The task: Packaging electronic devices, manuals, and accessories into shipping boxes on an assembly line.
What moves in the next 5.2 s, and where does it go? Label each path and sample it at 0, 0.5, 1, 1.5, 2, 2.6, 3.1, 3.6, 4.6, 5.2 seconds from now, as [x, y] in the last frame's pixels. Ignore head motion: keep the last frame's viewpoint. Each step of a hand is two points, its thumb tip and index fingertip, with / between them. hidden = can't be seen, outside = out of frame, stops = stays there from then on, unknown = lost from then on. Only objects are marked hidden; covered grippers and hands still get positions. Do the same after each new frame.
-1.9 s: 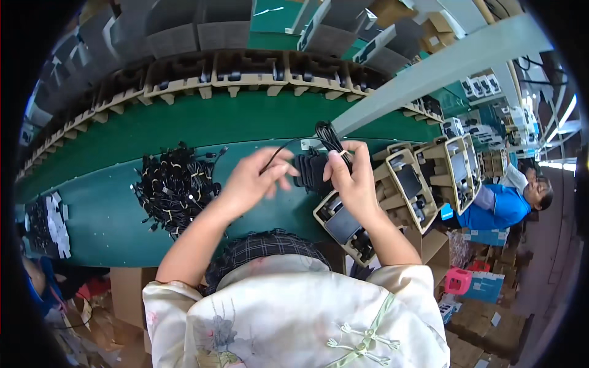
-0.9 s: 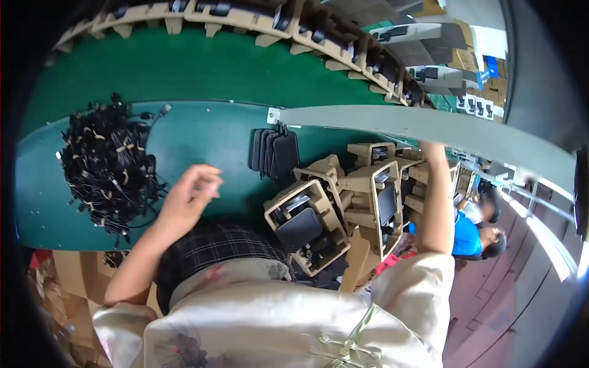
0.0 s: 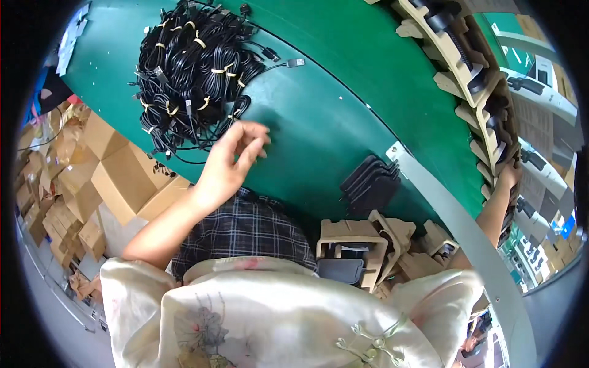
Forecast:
coiled black USB cable: [239, 108] [239, 108] [267, 104] [285, 136] [260, 134] [260, 134] [247, 139] [380, 138] [448, 152] [523, 168]
flat black rectangular pad: [380, 192] [380, 192] [380, 193] [361, 188] [362, 255] [504, 215] [511, 158] [511, 162] [514, 176] [514, 176]
left hand: [260, 141]/[265, 132] [235, 142]/[225, 125] [255, 140]/[253, 135] [284, 153]/[276, 150] [330, 235]/[347, 225] [251, 160]/[265, 143] [249, 148]/[255, 128] [387, 153]/[400, 140] [478, 161]/[468, 167] [277, 150]/[282, 130]
right hand: [504, 152]/[513, 158] [507, 173]/[514, 168] [380, 204]/[401, 196] [372, 175]/[393, 165] [350, 275]/[358, 262] [502, 233]/[502, 230] [516, 170]/[516, 171] [498, 150]/[486, 132] [478, 163]/[481, 148] [525, 168]/[526, 176]

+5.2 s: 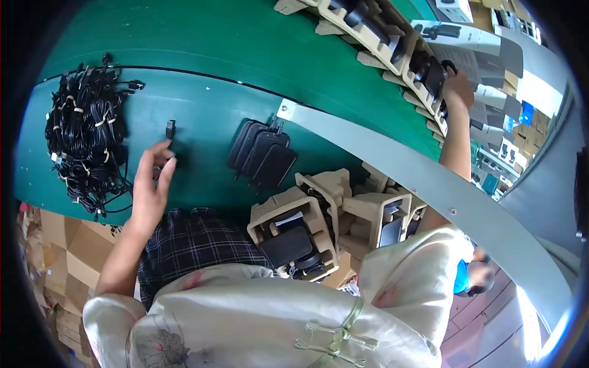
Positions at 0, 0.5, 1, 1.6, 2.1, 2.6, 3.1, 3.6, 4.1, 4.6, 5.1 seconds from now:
coiled black USB cable: [449, 69] [429, 47] hidden hidden hidden hidden hidden hidden hidden hidden hidden
coiled black USB cable: [160, 166] [160, 166] [160, 166] [160, 168] [160, 170] [165, 159] [331, 76] [371, 61] [362, 76] [414, 38] hidden
flat black rectangular pad: [242, 142] [242, 142] [230, 127] [395, 16] [403, 39] [411, 47] hidden hidden hidden hidden hidden
left hand: [172, 163]/[170, 143] [195, 166]/[189, 152] [216, 132]/[210, 127] [350, 49]/[344, 31] [162, 180]/[155, 164] [154, 177]/[147, 164] [302, 77]/[294, 64] [378, 78]/[362, 78] [354, 86]/[339, 60] [157, 173]/[146, 154] [199, 169]/[195, 155]
right hand: [448, 67]/[454, 75] [425, 47]/[431, 56] [421, 51]/[424, 56] [411, 32]/[401, 29] [420, 52]/[417, 56] [416, 82]/[425, 80] [400, 57]/[373, 37] [402, 54]/[402, 36] [379, 84]/[372, 80] [416, 31]/[421, 37] [403, 27]/[414, 32]

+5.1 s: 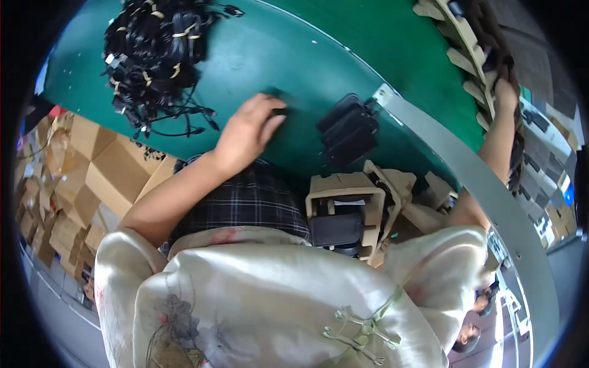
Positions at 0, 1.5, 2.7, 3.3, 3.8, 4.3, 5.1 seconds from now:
coiled black USB cable: hidden hidden hidden hidden hidden [189, 48] [354, 48]
flat black rectangular pad: hidden [445, 63] [515, 100] [479, 52] [518, 85] [500, 78] hidden
left hand: [276, 119]/[278, 103] [435, 10]/[429, 18] [266, 83]/[274, 79] [257, 80]/[264, 76] [234, 70]/[241, 67] [192, 53]/[201, 42] [330, 35]/[350, 20]
right hand: [503, 64]/[510, 72] [515, 86]/[501, 66] [525, 89]/[523, 78] [498, 52]/[502, 55] [514, 87]/[519, 90] [504, 93]/[514, 98] [504, 71]/[485, 40]

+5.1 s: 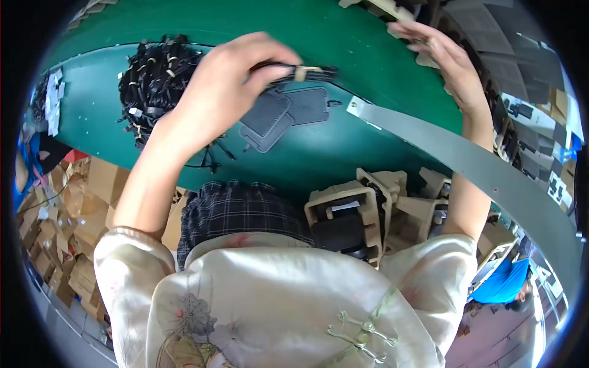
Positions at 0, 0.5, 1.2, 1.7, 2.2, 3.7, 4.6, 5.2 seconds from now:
coiled black USB cable: [296, 73] [403, 32] [400, 72] [497, 66] [488, 60] hidden hidden hidden
flat black rectangular pad: [265, 112] [265, 112] [265, 112] [265, 112] [265, 112] [274, 85] [461, 37] [457, 37]
left hand: [278, 69]/[288, 54] [385, 42]/[392, 51] [395, 74]/[397, 78] [265, 100]/[262, 84] [240, 124]/[238, 109] [253, 98]/[253, 89] [245, 145]/[234, 112] [246, 97]/[237, 86]
right hand: [428, 40]/[407, 23] [414, 31]/[404, 24] [407, 78]/[398, 66] [491, 66]/[499, 71] [484, 60]/[492, 71] [472, 54]/[475, 55] [468, 36]/[473, 41] [461, 52]/[459, 46]

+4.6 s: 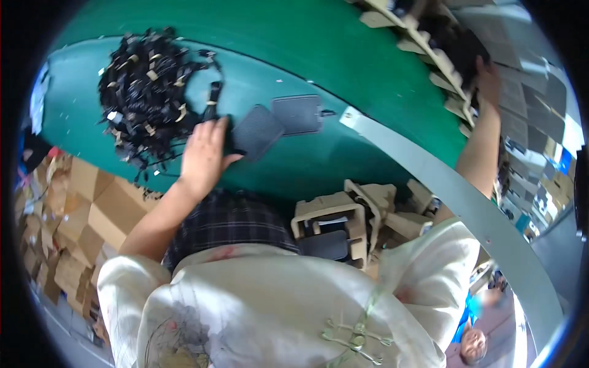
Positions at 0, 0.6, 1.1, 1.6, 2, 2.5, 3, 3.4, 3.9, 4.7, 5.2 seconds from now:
coiled black USB cable: [213, 102] [219, 92] [425, 45] [428, 54] [419, 79] [483, 53] hidden hidden hidden hidden hidden
flat black rectangular pad: [256, 132] [256, 132] [256, 132] [256, 132] [256, 132] [256, 132] [256, 132] [269, 126] [388, 37] [441, 26] hidden
left hand: [235, 152]/[225, 116] [239, 101]/[229, 89] [416, 63]/[405, 39] [425, 57]/[428, 74] [388, 63]/[389, 79] [242, 104]/[243, 98] [233, 112]/[225, 98] [259, 137]/[251, 113] [366, 36]/[366, 34] [239, 110]/[234, 91] [162, 76]/[154, 58]
right hand: [477, 55]/[481, 60] [470, 73]/[468, 66] [429, 49]/[411, 34] [423, 45]/[418, 28] [420, 86]/[413, 67] [481, 50]/[485, 59] [463, 37]/[468, 44] [458, 43]/[464, 46] [425, 49]/[411, 43] [445, 35]/[456, 41] [463, 67]/[471, 67]

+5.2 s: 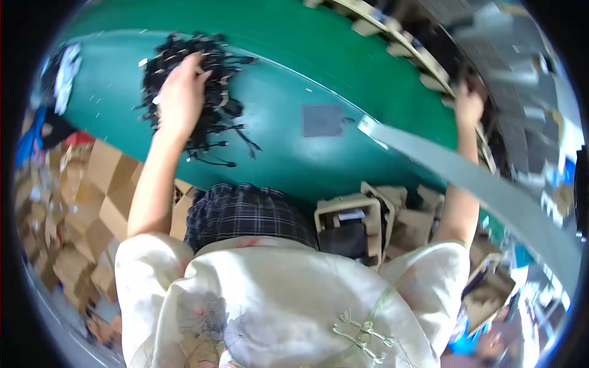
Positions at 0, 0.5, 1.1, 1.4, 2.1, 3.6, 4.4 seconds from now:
coiled black USB cable: [204, 63] [316, 175] [322, 176] [267, 228] [289, 209] [414, 288] [408, 282]
left hand: [205, 74]/[200, 57] [293, 167]/[322, 161] [322, 176]/[332, 171] [289, 219]/[288, 217] [289, 196]/[291, 192] [359, 237]/[359, 231] [370, 231]/[369, 226]
right hand: [458, 76]/[467, 76] [384, 213]/[407, 196] [314, 210]/[335, 202] [277, 235]/[292, 220] [288, 230]/[307, 217] [421, 288]/[423, 282] [410, 285]/[419, 282]

